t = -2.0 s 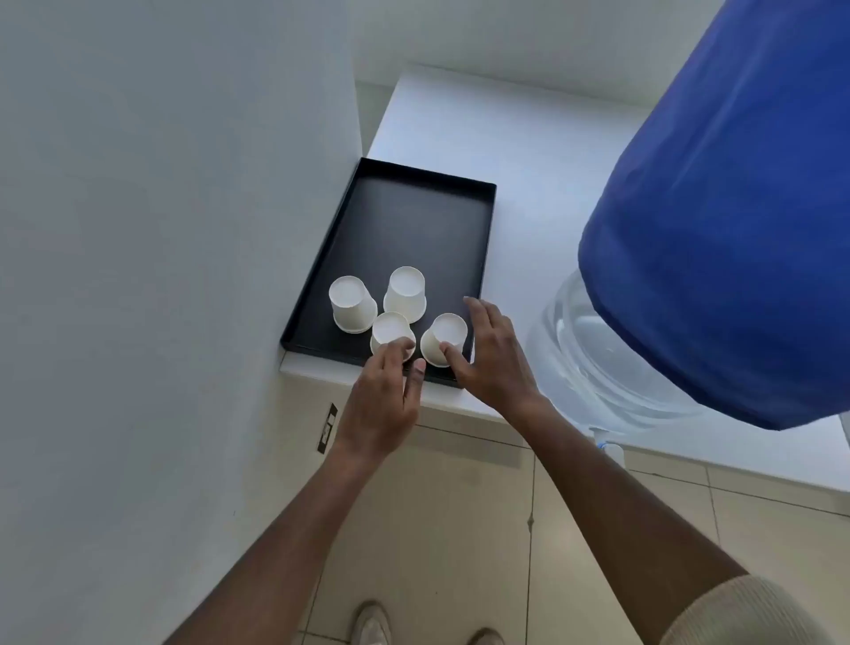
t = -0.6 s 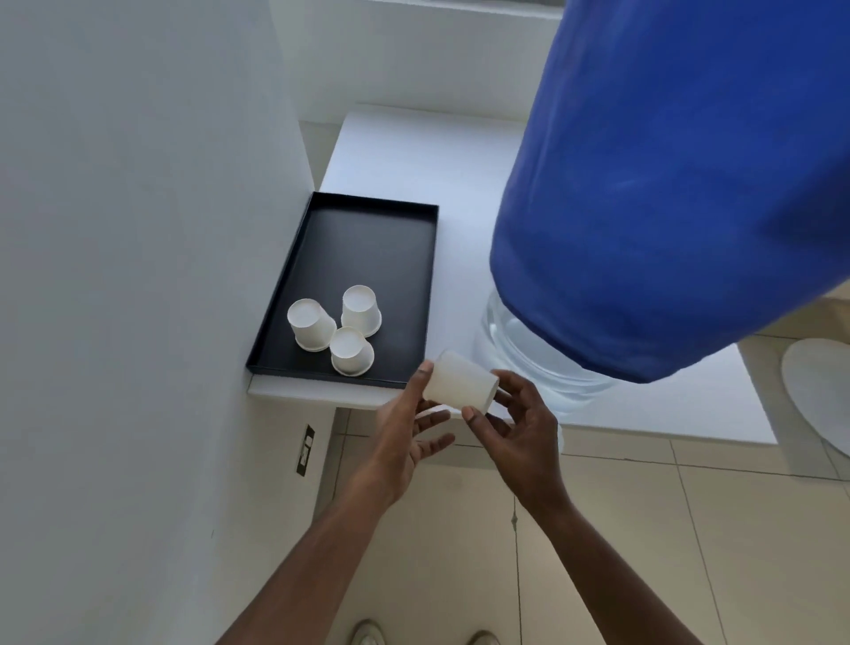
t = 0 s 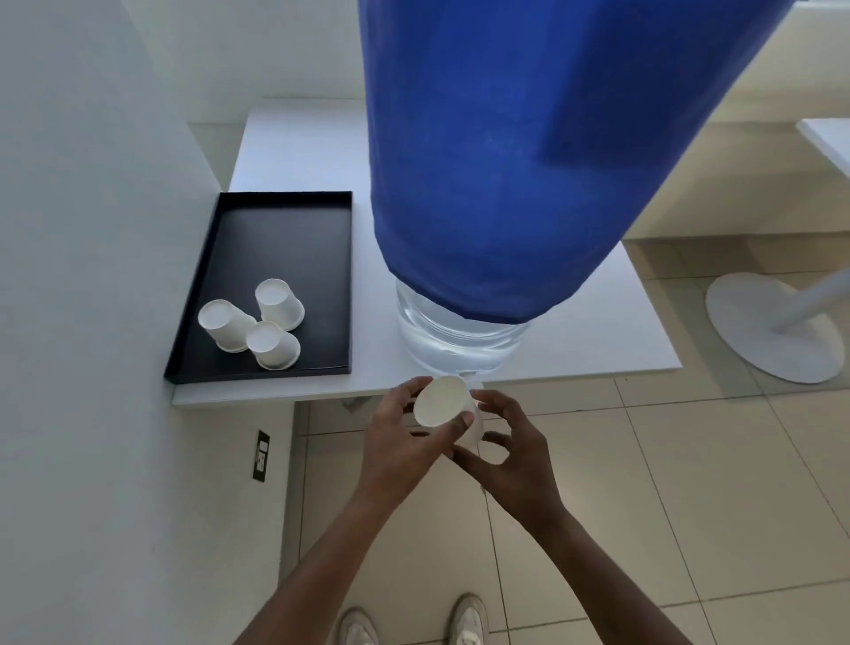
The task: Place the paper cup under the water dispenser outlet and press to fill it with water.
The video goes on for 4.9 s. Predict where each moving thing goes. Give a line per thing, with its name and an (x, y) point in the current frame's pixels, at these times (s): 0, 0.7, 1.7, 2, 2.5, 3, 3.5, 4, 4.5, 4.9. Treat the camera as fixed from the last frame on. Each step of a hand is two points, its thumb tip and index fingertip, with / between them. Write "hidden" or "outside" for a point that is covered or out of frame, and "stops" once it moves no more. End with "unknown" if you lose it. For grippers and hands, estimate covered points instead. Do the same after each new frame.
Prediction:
white paper cup: (446, 408) (488, 442) (477, 407) stops
left hand: (470, 417)/(438, 379) (511, 460)/(487, 414) (475, 422)/(466, 393) (480, 410)/(473, 384) (483, 383)/(480, 382) (480, 375)/(478, 381) stops
right hand: (447, 448)/(477, 392) (465, 457)/(494, 417) (452, 415)/(479, 391) stops

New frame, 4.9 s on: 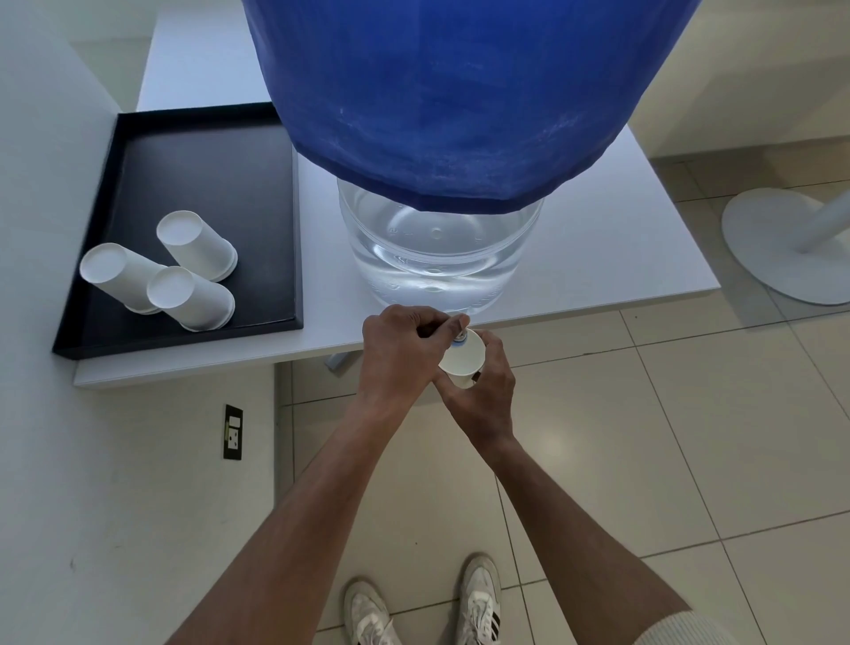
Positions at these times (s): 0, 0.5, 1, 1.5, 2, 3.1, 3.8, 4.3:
white paper cup: (462, 356) (469, 355) (471, 354) (469, 349) (467, 354) (466, 358) (466, 359) (455, 380)
left hand: (463, 313)/(459, 323) (463, 312)/(460, 339) (465, 317)/(465, 332) (468, 348)/(467, 356) (467, 356)/(460, 356) (468, 358)/(462, 359) (456, 347)/(459, 360) (390, 348)/(416, 377)
right hand: (428, 365)/(466, 335) (437, 364)/(466, 335) (439, 363)/(467, 332) (442, 363)/(469, 332) (439, 363)/(467, 334) (440, 371)/(468, 341) (439, 377)/(466, 344) (427, 394)/(461, 362)

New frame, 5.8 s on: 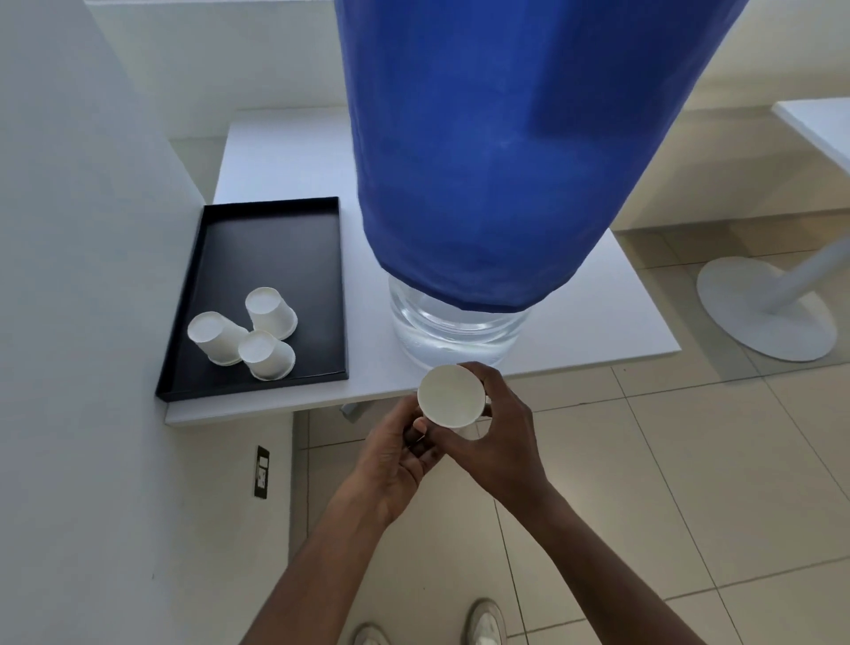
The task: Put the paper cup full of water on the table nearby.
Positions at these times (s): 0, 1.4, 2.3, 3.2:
white paper cup: (452, 399) (604, 319) (593, 315) (590, 319)
left hand: (435, 395)/(442, 403) (578, 333)/(580, 333) (568, 325)/(573, 326) (548, 322)/(572, 343)
right hand: (420, 423)/(454, 368) (580, 327)/(608, 305) (568, 319)/(597, 306) (584, 343)/(617, 323)

